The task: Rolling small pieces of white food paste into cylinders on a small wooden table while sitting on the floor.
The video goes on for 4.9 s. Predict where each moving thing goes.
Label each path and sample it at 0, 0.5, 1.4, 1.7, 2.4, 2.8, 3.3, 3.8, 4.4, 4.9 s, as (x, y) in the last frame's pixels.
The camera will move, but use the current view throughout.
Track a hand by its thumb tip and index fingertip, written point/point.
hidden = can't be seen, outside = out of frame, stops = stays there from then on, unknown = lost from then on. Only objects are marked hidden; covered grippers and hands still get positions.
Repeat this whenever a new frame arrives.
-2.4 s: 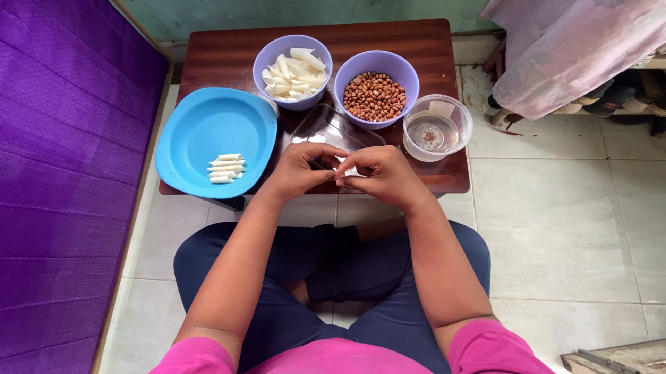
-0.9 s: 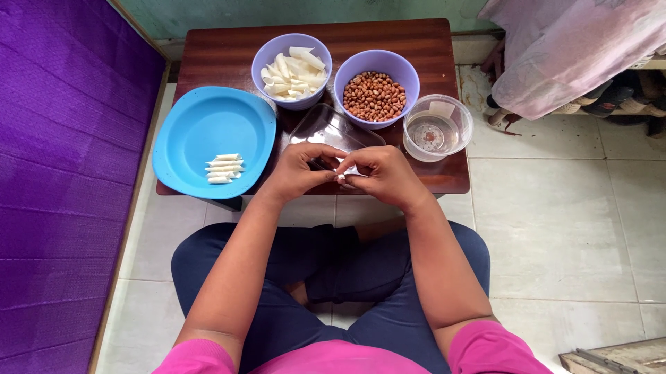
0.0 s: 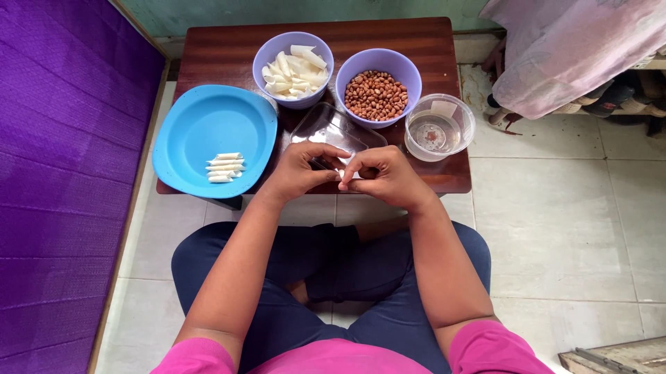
small white paste roll: (341, 173) (342, 172) (334, 154) (334, 152) (337, 163) (338, 164) (339, 166) (337, 168) (340, 158) (335, 156)
left hand: (343, 182)/(348, 157) (342, 181)/(347, 157) (338, 163)/(336, 135) (340, 161)/(336, 137) (339, 167)/(343, 142) (342, 167)/(346, 147) (341, 168)/(344, 150) (342, 170)/(346, 151) (340, 167)/(341, 141) (338, 164)/(338, 147)
right hand: (341, 190)/(344, 184) (344, 184)/(344, 173) (346, 161)/(346, 154) (346, 157)/(346, 152) (338, 165)/(336, 160) (337, 170)/(335, 159) (335, 173)/(335, 164) (335, 176)/(335, 172) (345, 162)/(340, 154) (345, 163)/(344, 153)

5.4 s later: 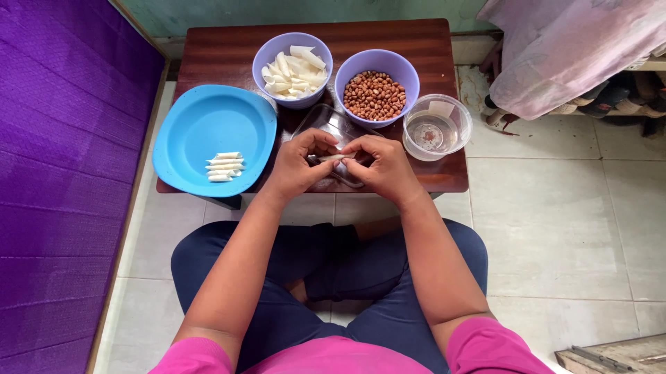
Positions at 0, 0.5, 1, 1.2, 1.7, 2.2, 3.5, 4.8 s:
small white paste roll: (336, 157) (350, 146) (337, 153) (326, 149) (261, 140) (212, 132) (227, 145) (231, 149)
left hand: (338, 166)/(336, 146) (344, 153)/(344, 134) (338, 160)/(340, 148) (323, 155)/(326, 144) (252, 148)/(257, 137) (207, 138)/(213, 132) (211, 144)/(218, 145) (216, 151)/(227, 131)
right hand: (345, 163)/(344, 156) (352, 153)/(353, 147) (348, 156)/(344, 153) (340, 154)/(337, 150) (275, 142)/(266, 141) (222, 128)/(216, 130) (241, 144)/(237, 147) (237, 155)/(223, 146)

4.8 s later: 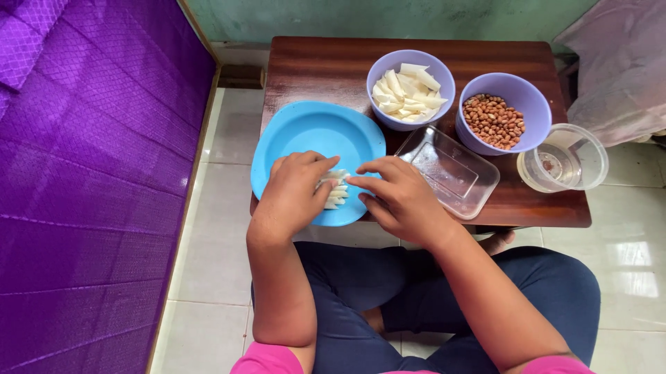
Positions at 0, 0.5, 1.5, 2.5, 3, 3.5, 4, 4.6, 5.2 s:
left hand: (329, 185)/(339, 162) (414, 198)/(422, 158) (419, 151)/(419, 102) (458, 191)/(462, 175) (465, 197)/(465, 185) (449, 187)/(452, 178) (449, 192)/(448, 185) (460, 202)/(458, 194) (453, 190)/(450, 190)
right hand: (361, 192)/(349, 182) (445, 192)/(443, 176) (439, 107)/(431, 96) (475, 197)/(478, 186) (481, 192)/(484, 190) (484, 192)/(484, 192) (488, 189)/(490, 193) (488, 195)/(492, 204) (475, 198)/(481, 196)

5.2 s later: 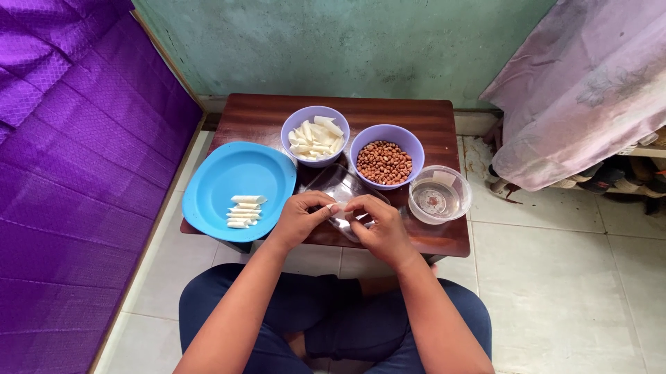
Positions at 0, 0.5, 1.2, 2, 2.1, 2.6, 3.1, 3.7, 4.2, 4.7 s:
left hand: (338, 210)/(338, 210) (336, 210)/(335, 211) (337, 214)/(336, 208) (331, 204)/(333, 207) (329, 204)/(332, 207) (332, 207)/(333, 212) (333, 209)/(334, 210) (325, 211)/(336, 203) (335, 215)/(333, 202) (341, 220)/(339, 193)
right hand: (348, 215)/(346, 212) (350, 210)/(343, 204) (353, 209)/(344, 206) (354, 206)/(354, 195) (355, 205)/(356, 196) (353, 203)/(355, 195) (348, 207)/(347, 194) (353, 208)/(349, 203) (349, 211)/(351, 193) (348, 212)/(352, 189)

